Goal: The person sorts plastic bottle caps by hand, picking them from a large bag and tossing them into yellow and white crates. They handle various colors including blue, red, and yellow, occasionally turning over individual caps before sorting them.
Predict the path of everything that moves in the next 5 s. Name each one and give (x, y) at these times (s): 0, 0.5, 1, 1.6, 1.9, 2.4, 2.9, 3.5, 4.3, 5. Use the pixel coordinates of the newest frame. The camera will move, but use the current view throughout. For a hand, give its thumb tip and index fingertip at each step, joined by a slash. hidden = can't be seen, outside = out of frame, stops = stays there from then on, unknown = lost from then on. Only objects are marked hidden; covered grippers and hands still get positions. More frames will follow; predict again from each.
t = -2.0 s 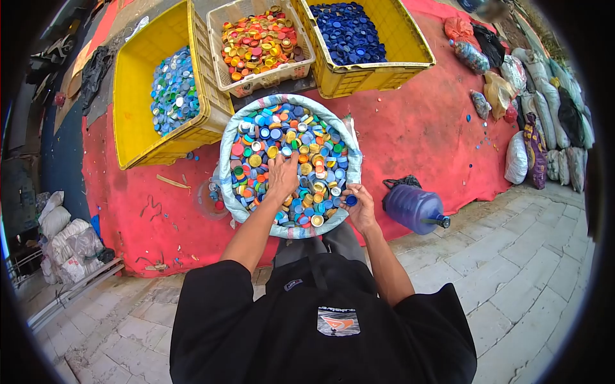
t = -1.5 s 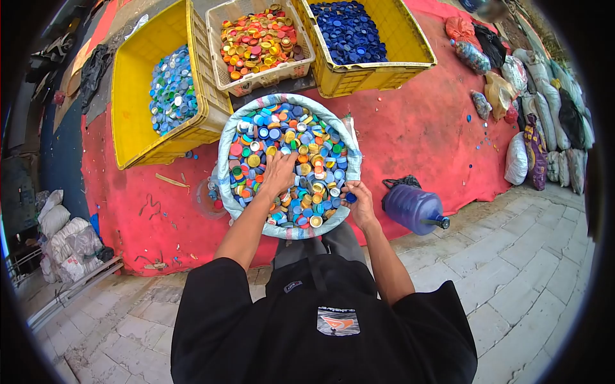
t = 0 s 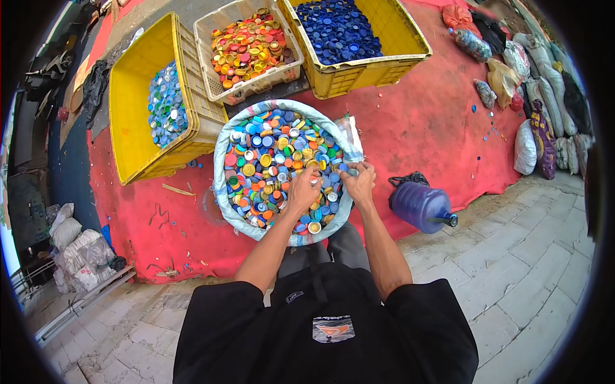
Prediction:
dark blue bottle caps: (353, 172) (366, 184) (368, 191) (345, 200) (348, 214) hidden hidden hidden hidden hidden
gold bottle caps: hidden hidden hidden hidden hidden hidden hidden hidden (295, 156) (336, 197)
left hand: (321, 181)/(318, 168) (326, 173)/(333, 156) (333, 168)/(330, 150) (304, 178)/(318, 177) (306, 187)/(319, 188) (279, 38)/(292, 40) (265, 200)/(275, 205) (269, 220)/(276, 233) (261, 207)/(266, 217) (309, 160)/(297, 150)
right hand: (340, 172)/(350, 168) (374, 177)/(367, 178) (377, 184)/(363, 179) (358, 198)/(342, 182) (355, 206)/(348, 197) (405, 87)/(394, 75) (333, 203)/(334, 216) (298, 169)/(304, 154) (296, 161)/(300, 140) (346, 192)/(339, 182)

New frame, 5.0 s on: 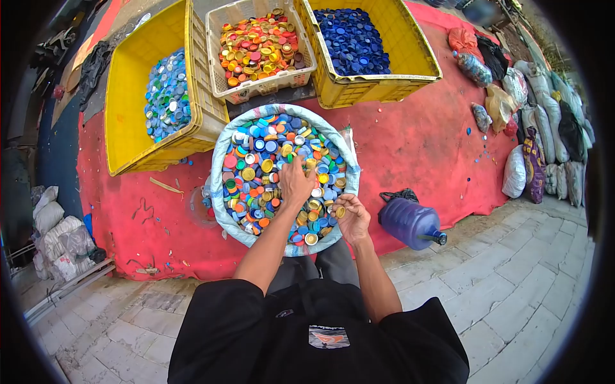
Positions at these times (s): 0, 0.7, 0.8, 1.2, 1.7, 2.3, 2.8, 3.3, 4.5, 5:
gold bottle caps: (340, 211) (336, 182) (336, 178) (310, 168) (307, 170) (345, 185) (345, 191) (342, 191) (307, 219) (301, 218)
gold bottle caps: (309, 164) (303, 164) (291, 173) (270, 201) hidden hidden hidden (319, 188) (271, 227) (271, 223)
left hand: (315, 171)/(303, 159) (302, 163)/(299, 159) (282, 167)/(286, 166) (262, 181)/(267, 190) (286, 189)/(282, 190) (311, 179)/(305, 174) (314, 180)/(309, 173) (324, 196)/(316, 189) (261, 216)/(275, 211) (259, 210)/(273, 205)
right hand: (351, 207)/(344, 196) (335, 186)/(338, 187) (326, 179)/(332, 177) (309, 167)/(316, 156) (306, 167)/(316, 154) (356, 176)/(338, 167) (353, 183)/(338, 173) (350, 187)/(339, 176) (308, 215)/(302, 201) (305, 209)/(298, 205)

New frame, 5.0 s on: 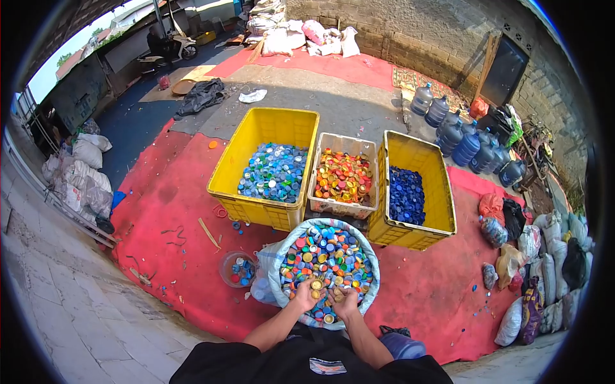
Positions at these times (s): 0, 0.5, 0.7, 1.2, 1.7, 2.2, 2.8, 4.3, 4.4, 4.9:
gold bottle caps: hidden hidden hidden hidden (307, 254) (320, 254) (340, 274) (351, 262) (341, 254) (339, 250)
yellow bottle caps: hidden hidden hidden hidden hidden hidden hidden (318, 258) (314, 259) (303, 269)
left hand: (313, 276)/(323, 278) (317, 195)/(318, 195) (299, 248)/(300, 250) (293, 282)/(299, 293) (287, 293)/(289, 292) (286, 282)/(288, 283) (309, 267)/(308, 267) (317, 255)/(316, 251) (312, 254)/(313, 252) (307, 258)/(306, 260)
right hand: (343, 288)/(338, 286) (371, 215)/(367, 211) (358, 267)/(355, 264) (338, 286)/(337, 296) (304, 256)/(316, 254) (309, 253)/(320, 250) (346, 269)/(339, 268) (343, 259)/(349, 260) (340, 256)/(348, 254) (335, 255)/(345, 246)

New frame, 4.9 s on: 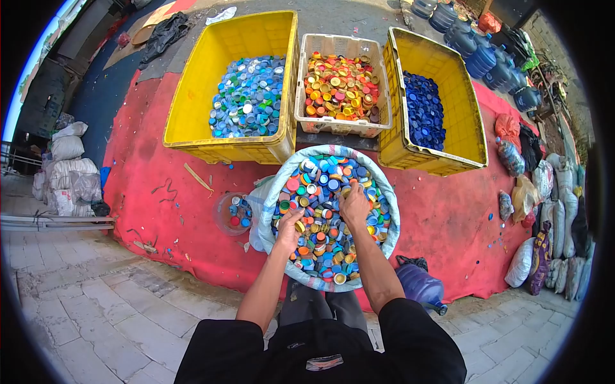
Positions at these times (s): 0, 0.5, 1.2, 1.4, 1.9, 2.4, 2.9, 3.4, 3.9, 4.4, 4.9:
gold bottle caps: (346, 191) (369, 207) (354, 222) (355, 234) (361, 246) (354, 251) (351, 248) (347, 252) hidden hidden hidden
yellow bottle caps: (299, 227) (303, 231) (311, 239) hidden hidden hidden hidden hidden hidden hidden hidden
left hand: (303, 210)/(302, 212) (312, 233)/(313, 218) (319, 220)/(323, 223) (339, 226)/(340, 241) (350, 235)/(351, 245) (341, 238)/(343, 235) (339, 238)/(337, 225) (340, 239)/(334, 231) (339, 239)/(338, 239) (336, 239)/(339, 244) (347, 258)/(345, 234)
right hand: (341, 197)/(354, 185) (368, 194)/(366, 189) (351, 228)/(355, 212) (349, 246)/(355, 225) (350, 257)/(361, 229) (349, 257)/(354, 235) (343, 252)/(351, 233) (342, 257)/(346, 243) (342, 255)/(348, 237) (347, 249)/(344, 234) (353, 242)/(348, 242)

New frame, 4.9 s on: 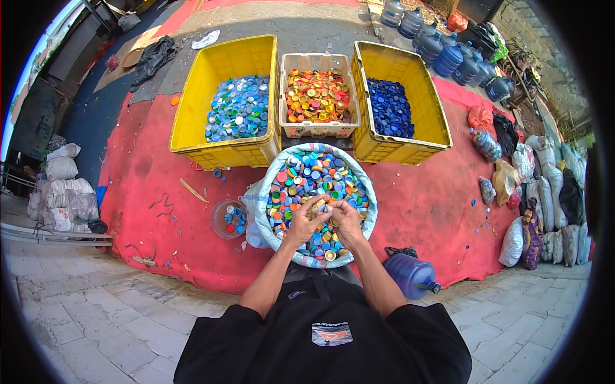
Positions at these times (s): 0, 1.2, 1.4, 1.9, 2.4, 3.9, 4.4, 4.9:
gold bottle caps: hidden hidden (345, 219) (333, 210) (351, 212) hidden hidden hidden
left hand: (329, 215)/(325, 199) (291, 207)/(302, 207) (283, 210)/(292, 212) (286, 214)/(291, 218) (297, 209)/(301, 209) (288, 222)/(294, 233) (306, 238)/(307, 239) (307, 241)/(305, 243)
right hand: (332, 204)/(329, 205) (350, 207)/(366, 195) (341, 221)/(346, 208) (332, 212)/(339, 200) (354, 209)/(346, 201) (352, 229)/(352, 238) (351, 221)/(357, 210) (342, 210)/(348, 202)

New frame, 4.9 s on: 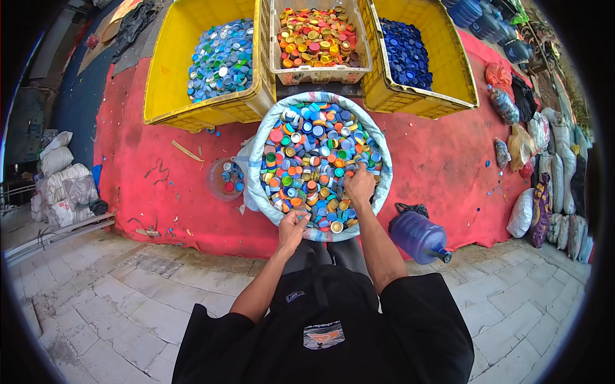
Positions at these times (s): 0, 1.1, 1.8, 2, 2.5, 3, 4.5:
red-orange bottle caps: hidden (372, 206) (360, 204) hidden hidden hidden (322, 183)
orange bottle cap: hidden hidden hidden (337, 189) (332, 192) (317, 192) hidden
left hand: (309, 216)/(307, 216) (325, 184)/(331, 171) (335, 191)/(328, 183) (335, 188)/(336, 185) (328, 189)/(333, 191) (316, 190)/(317, 193) (286, 180)/(280, 172)
right hand: (351, 176)/(359, 165) (375, 207)/(368, 201) (346, 207)/(352, 192) (331, 202)/(340, 182) (329, 199)/(333, 187) (328, 205)/(333, 190) (312, 184)/(318, 182)

